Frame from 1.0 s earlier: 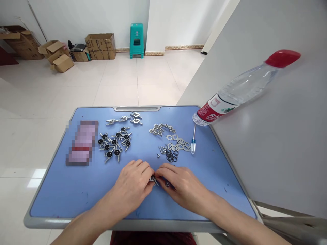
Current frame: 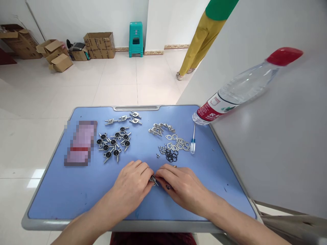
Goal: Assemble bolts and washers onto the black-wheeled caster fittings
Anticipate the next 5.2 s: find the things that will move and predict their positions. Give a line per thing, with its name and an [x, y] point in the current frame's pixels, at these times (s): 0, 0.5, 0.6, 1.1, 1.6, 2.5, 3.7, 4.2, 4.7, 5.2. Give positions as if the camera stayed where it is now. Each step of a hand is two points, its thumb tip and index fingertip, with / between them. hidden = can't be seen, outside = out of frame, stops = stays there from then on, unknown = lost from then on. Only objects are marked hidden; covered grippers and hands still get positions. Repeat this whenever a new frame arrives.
small screwdriver with clear purplish handle: [168, 186] [172, 190] [181, 177] [181, 171] [179, 173] [174, 184] [168, 174] [166, 178] [167, 180] [170, 179]
right hand: [161, 176]/[157, 180] [165, 178]/[157, 177] [169, 174]/[161, 169] [180, 157]/[175, 170] [176, 175]/[168, 181] [174, 187]/[167, 190] [169, 172]/[158, 161] [169, 177]/[159, 171] [175, 180]/[157, 177] [167, 178]/[166, 177]

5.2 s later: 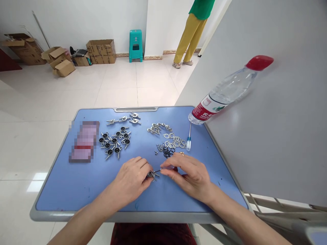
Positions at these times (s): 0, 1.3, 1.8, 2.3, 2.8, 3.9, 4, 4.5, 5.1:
small screwdriver with clear purplish handle: [165, 169] [163, 169] [179, 162] [169, 159] [181, 159] [165, 176] stops
left hand: [150, 174]/[150, 175] [150, 173]/[148, 176] [151, 176]/[150, 173] [146, 178]/[155, 171] [151, 176]/[152, 177] [154, 177]/[157, 182] [154, 177]/[156, 181] [155, 175]/[156, 180] [156, 175]/[158, 179]
right hand: [163, 169]/[162, 169] [160, 172]/[159, 169] [170, 159]/[175, 163] [167, 156]/[167, 160] [176, 156]/[176, 160] [161, 176]/[170, 182] stops

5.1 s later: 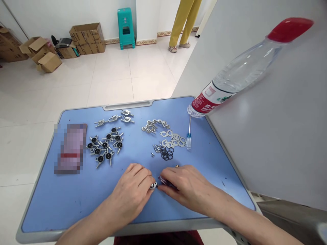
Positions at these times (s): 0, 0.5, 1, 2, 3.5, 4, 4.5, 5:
black-wheeled metal caster fitting: [153, 185] [150, 183] [149, 182] [149, 183] [137, 182] [137, 183] [139, 178] [138, 179]
small screwdriver with clear purplish handle: [165, 181] [171, 159] [161, 158] [165, 160] [156, 165] [144, 164] [153, 189] [157, 196]
tiny silver screw: hidden [153, 157] [152, 157] [153, 158] [140, 162] [141, 170] [141, 180] hidden
left hand: [152, 184]/[155, 188] [149, 183]/[152, 183] [147, 181]/[149, 185] [147, 181]/[149, 185] [138, 185]/[140, 185] [137, 183]/[139, 185] [139, 179]/[140, 181] [137, 179]/[141, 181]
right hand: [158, 182]/[169, 187] [168, 160]/[162, 161] [159, 156]/[154, 155] [160, 157]/[155, 157] [155, 163]/[147, 163] [148, 160]/[143, 162] [148, 178]/[144, 183] [155, 182]/[144, 183]

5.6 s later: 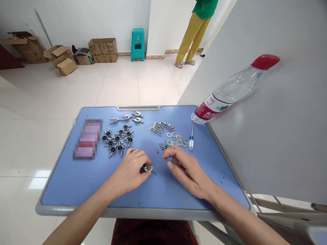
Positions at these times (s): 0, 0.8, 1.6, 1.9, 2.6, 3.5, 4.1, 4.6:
small screwdriver with clear purplish handle: [174, 161] [170, 157] [167, 159] [165, 159] hidden [164, 164] [163, 166] [162, 213]
left hand: [146, 170]/[149, 169] [150, 168]/[154, 167] [151, 167]/[153, 167] [151, 167]/[153, 167] [153, 168]/[154, 167] [152, 169]/[153, 168] [153, 167]/[154, 167] [149, 167]/[153, 166]
right hand: [169, 161]/[164, 161] [169, 156]/[163, 162] [165, 159]/[162, 166] [161, 161]/[154, 157] [164, 165]/[153, 161] [163, 161]/[157, 156] [163, 165]/[151, 154] [150, 199]/[148, 199]

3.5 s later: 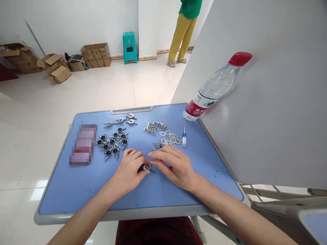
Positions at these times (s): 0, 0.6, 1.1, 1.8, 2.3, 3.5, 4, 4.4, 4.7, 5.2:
small screwdriver with clear purplish handle: [155, 163] [154, 165] [158, 212] [157, 178] [156, 153] [154, 156] [152, 157] [151, 158] [151, 158] [151, 161]
right hand: [154, 161]/[148, 156] [155, 165]/[143, 155] [146, 199]/[145, 199] [169, 172]/[158, 172] [160, 153]/[155, 152] [156, 158]/[150, 159] [149, 162]/[139, 160] [149, 159]/[144, 155] [151, 159]/[142, 153] [146, 161]/[146, 161]

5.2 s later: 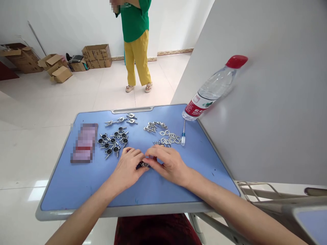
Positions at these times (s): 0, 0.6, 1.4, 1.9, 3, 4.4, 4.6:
small screwdriver with clear purplish handle: [151, 158] hidden hidden hidden [155, 154] stops
right hand: [146, 158]/[146, 159] [151, 157]/[140, 149] [150, 157]/[145, 152] [150, 159]/[145, 156] [148, 157]/[154, 158] [152, 153]/[149, 152] [152, 152]/[149, 151]

